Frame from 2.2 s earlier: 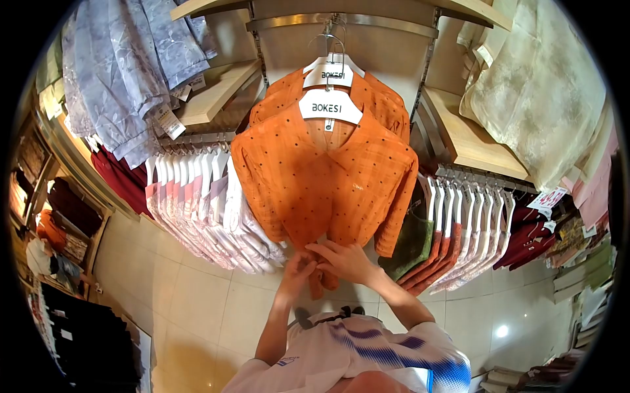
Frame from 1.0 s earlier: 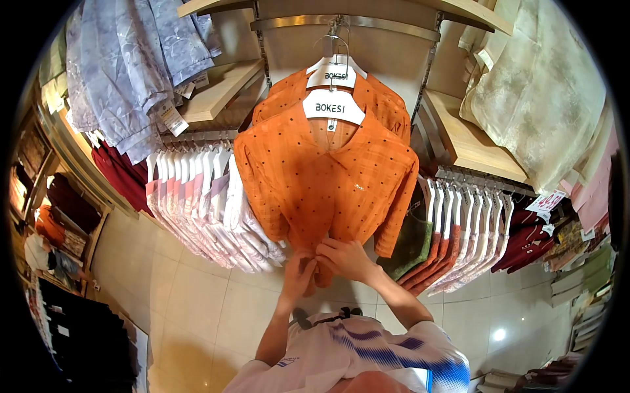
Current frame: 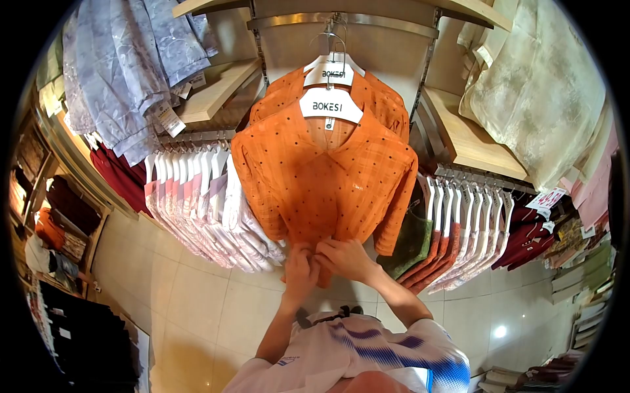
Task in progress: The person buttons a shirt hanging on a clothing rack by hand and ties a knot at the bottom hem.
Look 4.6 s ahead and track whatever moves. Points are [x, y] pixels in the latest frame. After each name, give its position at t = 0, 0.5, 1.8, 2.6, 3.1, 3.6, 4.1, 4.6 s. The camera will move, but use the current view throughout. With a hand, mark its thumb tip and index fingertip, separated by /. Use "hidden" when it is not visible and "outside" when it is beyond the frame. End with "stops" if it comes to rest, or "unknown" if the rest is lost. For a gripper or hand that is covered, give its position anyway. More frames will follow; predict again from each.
left hand: [312, 255]/[309, 250] [321, 261]/[320, 252] [317, 250]/[320, 245] [318, 245]/[318, 244] [334, 246]/[337, 246] [318, 259]/[317, 256] [306, 265]/[305, 264] [301, 257]/[301, 258]
right hand: [320, 256]/[324, 251] [330, 238]/[329, 234] [328, 240]/[326, 232] [355, 239]/[347, 236] [368, 241]/[359, 243] [359, 252]/[357, 247] [342, 257]/[340, 253] [327, 270]/[320, 266]

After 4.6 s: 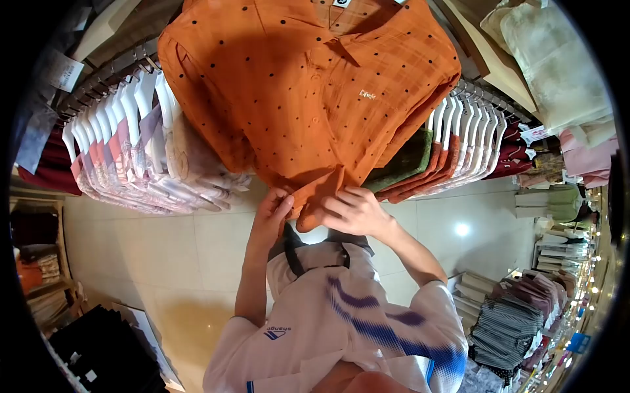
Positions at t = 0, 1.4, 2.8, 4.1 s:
orange polka-dot shirt on white hanger: [307, 98] [330, 90] [323, 89] [324, 91]
left hand: [291, 197]/[290, 199] [344, 190]/[341, 192] [343, 188]/[344, 190] [335, 196]/[339, 197]
right hand: [334, 212]/[326, 210] [376, 207]/[372, 200] [366, 201]/[362, 194] [369, 208]/[363, 201]

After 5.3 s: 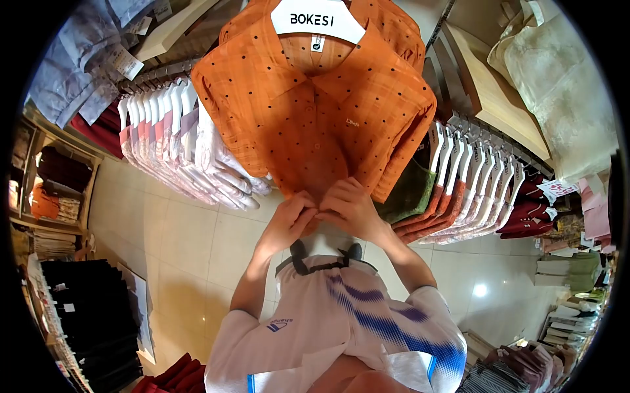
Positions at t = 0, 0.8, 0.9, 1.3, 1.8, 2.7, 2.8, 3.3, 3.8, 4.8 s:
right hand: [322, 216]/[327, 207] [326, 207]/[329, 200] [325, 205]/[328, 199] [327, 203]/[330, 197] [331, 209]/[328, 200] [325, 206]/[326, 201] [325, 205]/[325, 200] [327, 207]/[328, 202] stops

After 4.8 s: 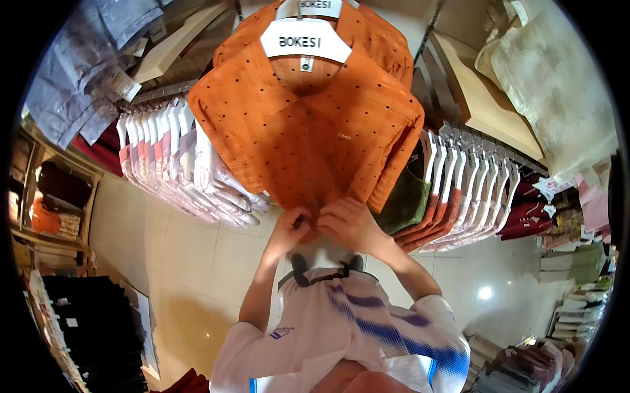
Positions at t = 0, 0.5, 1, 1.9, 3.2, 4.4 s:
orange polka-dot shirt on white hanger: [307, 138] [303, 139] [301, 138] [299, 109] [393, 188] [400, 192]
left hand: [307, 222]/[311, 218] [310, 224]/[310, 221] [303, 230]/[301, 228] [288, 235]/[287, 235] [342, 252]/[339, 250] [361, 255]/[360, 251]
right hand: [327, 225]/[325, 220] [352, 225]/[352, 218] [385, 104]/[400, 76] [379, 80]/[402, 79] [439, 209]/[442, 207] [421, 212]/[434, 200]

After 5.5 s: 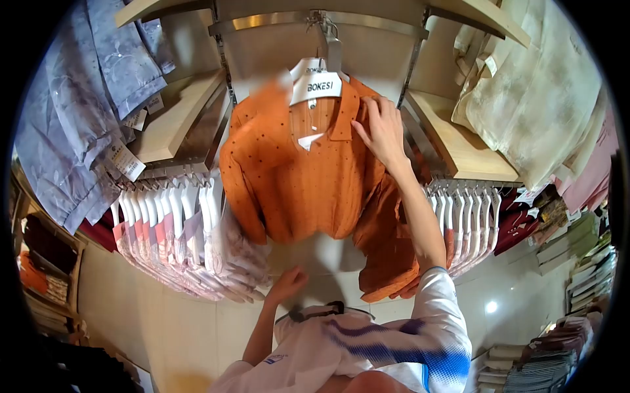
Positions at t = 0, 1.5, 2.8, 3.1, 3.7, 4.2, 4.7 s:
orange polka-dot shirt on white hanger: [305, 172] [361, 216] [327, 193] [322, 200] [311, 208] stops
left hand: [306, 277]/[304, 278] [334, 293]/[332, 294] [303, 220]/[298, 221] [308, 241]/[306, 238] [307, 262]/[301, 264] [311, 239]/[313, 234] [312, 243]/[312, 236]
right hand: [358, 121]/[367, 98] [384, 152]/[393, 144] [397, 224]/[399, 215] [384, 252]/[394, 238] [322, 243]/[320, 239] [332, 252]/[325, 244] [324, 259]/[325, 252]

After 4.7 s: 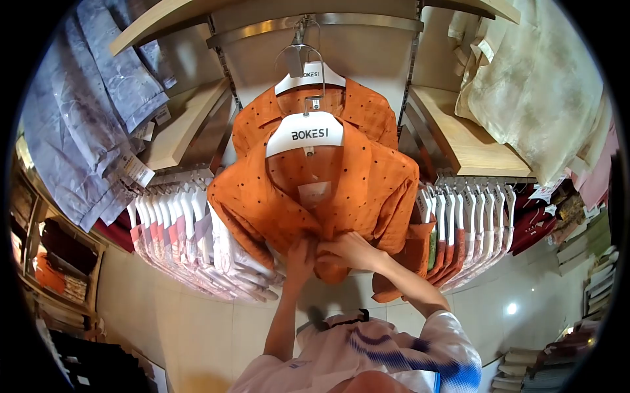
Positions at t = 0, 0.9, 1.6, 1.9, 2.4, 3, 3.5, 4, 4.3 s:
left hand: [314, 244]/[314, 237] [309, 257]/[308, 254] [315, 255]/[312, 251] [315, 253]/[313, 250] [317, 257]/[314, 251] [317, 255]/[313, 250] [317, 253]/[315, 248] stops
right hand: [323, 259]/[324, 253] [328, 255]/[331, 249] [327, 256]/[329, 250] [327, 256]/[328, 250] [327, 256]/[328, 250] [326, 255]/[325, 238] [325, 253]/[326, 244] stops

